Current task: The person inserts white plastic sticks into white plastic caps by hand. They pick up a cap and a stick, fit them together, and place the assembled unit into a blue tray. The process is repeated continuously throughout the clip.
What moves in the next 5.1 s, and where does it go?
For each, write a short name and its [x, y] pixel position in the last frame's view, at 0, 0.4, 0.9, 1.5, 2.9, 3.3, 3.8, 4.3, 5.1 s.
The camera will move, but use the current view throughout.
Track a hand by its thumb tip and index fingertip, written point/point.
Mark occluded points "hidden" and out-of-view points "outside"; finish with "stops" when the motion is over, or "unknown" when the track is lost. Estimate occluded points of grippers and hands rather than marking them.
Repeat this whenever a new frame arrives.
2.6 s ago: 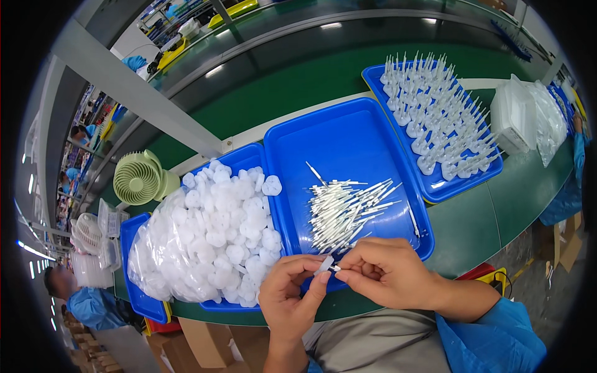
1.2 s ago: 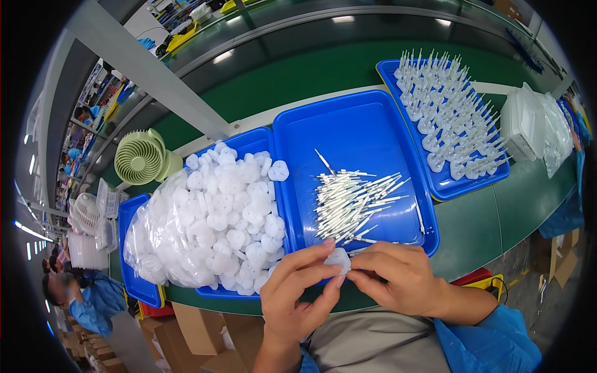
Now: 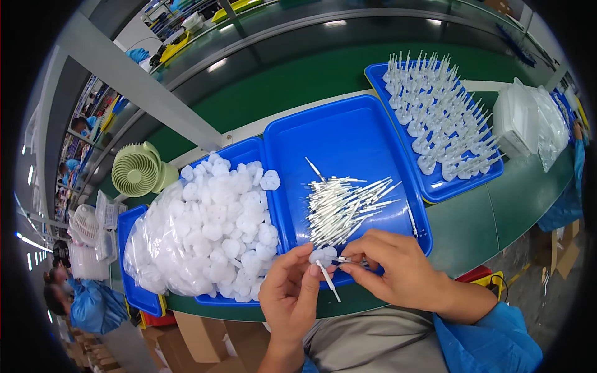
white plastic cap: [323, 256] [329, 258] [325, 267] [327, 263] [318, 283] [324, 290] [294, 285] [290, 288] [312, 258]
white plastic stick: [329, 283] [343, 282] [340, 294] hidden hidden hidden [297, 311] [293, 314] [321, 284]
white plastic stick: [344, 259] [345, 262] [338, 271] [337, 266] hidden hidden [305, 310] [301, 309] [328, 287]
white plastic stick: hidden hidden hidden hidden hidden hidden hidden [356, 243] [331, 268]
left hand: [311, 267]/[306, 245] [321, 272]/[316, 255] [327, 275]/[319, 261] [325, 274]/[319, 262] [321, 297]/[315, 288] [324, 299]/[318, 287] [290, 291]/[289, 280] [284, 290]/[278, 273] [303, 269]/[302, 248]
right hand: [347, 269]/[350, 257] [348, 271]/[351, 262] [343, 280]/[347, 271] [339, 275]/[340, 265] [334, 296]/[334, 288] [337, 303]/[338, 294] [367, 246]/[370, 236] [364, 247]/[369, 240] [336, 276]/[332, 261]

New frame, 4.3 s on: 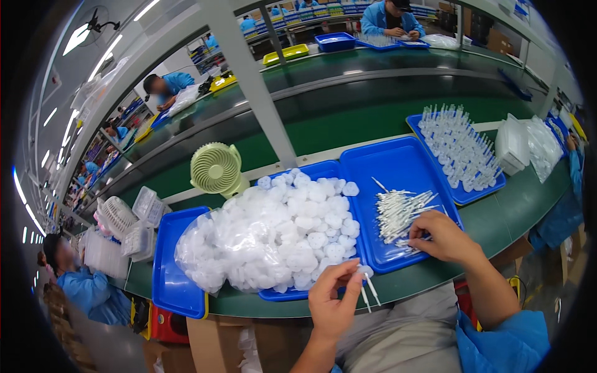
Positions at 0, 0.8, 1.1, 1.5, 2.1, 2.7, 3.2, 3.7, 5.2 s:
white plastic cap: [365, 272] [389, 238] [389, 235] [392, 234] [393, 238] [394, 239] [398, 232] [401, 229] [462, 185]
white plastic stick: [366, 297] [389, 268] [391, 269] [393, 266] [398, 273] [398, 273] hidden hidden hidden
white plastic stick: [373, 291] [394, 270] [396, 269] [396, 263] [401, 274] [399, 274] hidden hidden hidden
white plastic stick: [407, 242] [396, 253] [399, 252] [399, 251] [395, 253] [394, 250] hidden hidden hidden
left hand: [359, 275]/[354, 260] [375, 257]/[372, 240] [378, 256]/[375, 241] [378, 260]/[376, 244] [386, 262]/[379, 249] [383, 262]/[380, 250] [389, 262]/[385, 247] [392, 259]/[388, 246] [332, 248]/[333, 240]
right hand: [413, 245]/[416, 238] [400, 260]/[397, 247] [404, 259]/[399, 248] [406, 259]/[401, 249] [398, 259]/[399, 253] [397, 256]/[399, 249] [400, 260]/[399, 249] [402, 261]/[401, 248] [462, 207]/[464, 199]

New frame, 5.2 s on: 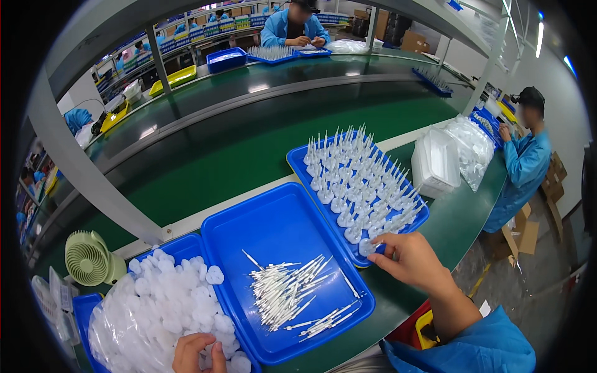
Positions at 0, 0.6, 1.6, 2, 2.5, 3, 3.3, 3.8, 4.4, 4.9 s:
white plastic cap: [367, 247] [370, 252] [370, 252] [372, 259] [312, 195] hidden hidden hidden hidden hidden
blue tray of assembled caps and sticks: [359, 194] [357, 192] [367, 197] [368, 200] [318, 145] [234, 111] [220, 116] [216, 110] stops
white plastic cap: hidden hidden hidden hidden hidden hidden hidden hidden [231, 324] [258, 326]
left hand: [214, 344]/[210, 338] [221, 345]/[217, 341] [226, 346]/[221, 343] [225, 347]/[220, 344] [226, 347]/[221, 344] [237, 345]/[230, 341] [242, 348]/[231, 342] [226, 346]/[221, 339] [234, 342]/[225, 325] [250, 331]/[246, 321]
right hand: [372, 259]/[375, 247] [424, 212]/[428, 207] [431, 207]/[434, 205] [436, 203]/[433, 202] [394, 153]/[385, 151] [282, 109]/[280, 109] [263, 113]/[260, 112] [266, 134]/[269, 128] [380, 285]/[381, 277] [279, 307]/[260, 276]

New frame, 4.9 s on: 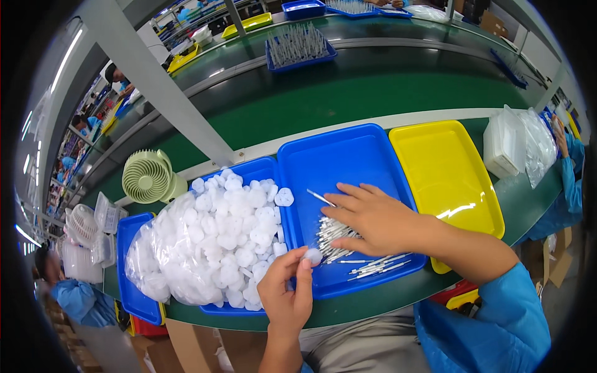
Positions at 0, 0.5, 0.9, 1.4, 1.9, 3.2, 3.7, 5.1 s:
white plastic cap: [312, 257] [315, 256] [316, 261] [319, 264] [322, 268] [327, 270] [329, 268] [335, 273]
pile of white plastic sticks: [341, 235] [360, 268] [358, 266] [370, 249] stops
white plastic stick: hidden [342, 251] [342, 260] [345, 256] [364, 259] [353, 274] [351, 276] [343, 274]
left hand: [304, 261]/[302, 250] [308, 259]/[305, 247] [311, 264]/[309, 251] [313, 268]/[311, 256] [317, 270]/[314, 257] [323, 274]/[320, 262] [326, 276]/[321, 263] [332, 280]/[327, 269]
right hand: [337, 242]/[327, 208] [364, 268]/[353, 254] [362, 267]/[347, 257] [363, 262]/[351, 251] [361, 275]/[361, 265] [350, 282]/[349, 268] [349, 280]/[349, 269] [344, 281]/[347, 274]

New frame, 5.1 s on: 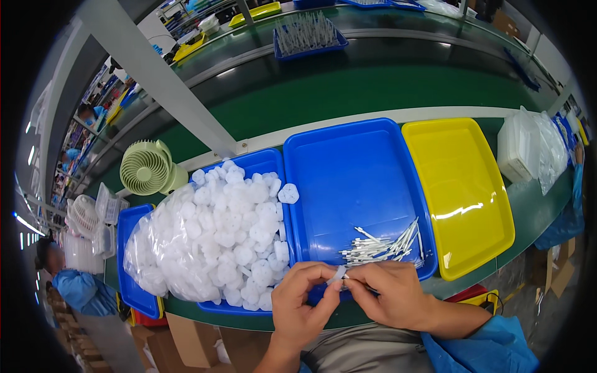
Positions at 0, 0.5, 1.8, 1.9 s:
white plastic cap: [339, 275] [340, 278] [332, 261] [332, 261]
left hand: [335, 283]/[331, 271] [343, 289]/[335, 277] [322, 271]/[316, 248] [323, 272]/[317, 249]
right hand: [348, 284]/[352, 278] [351, 291]/[351, 279] [354, 277]/[354, 266] [355, 278]/[354, 266]

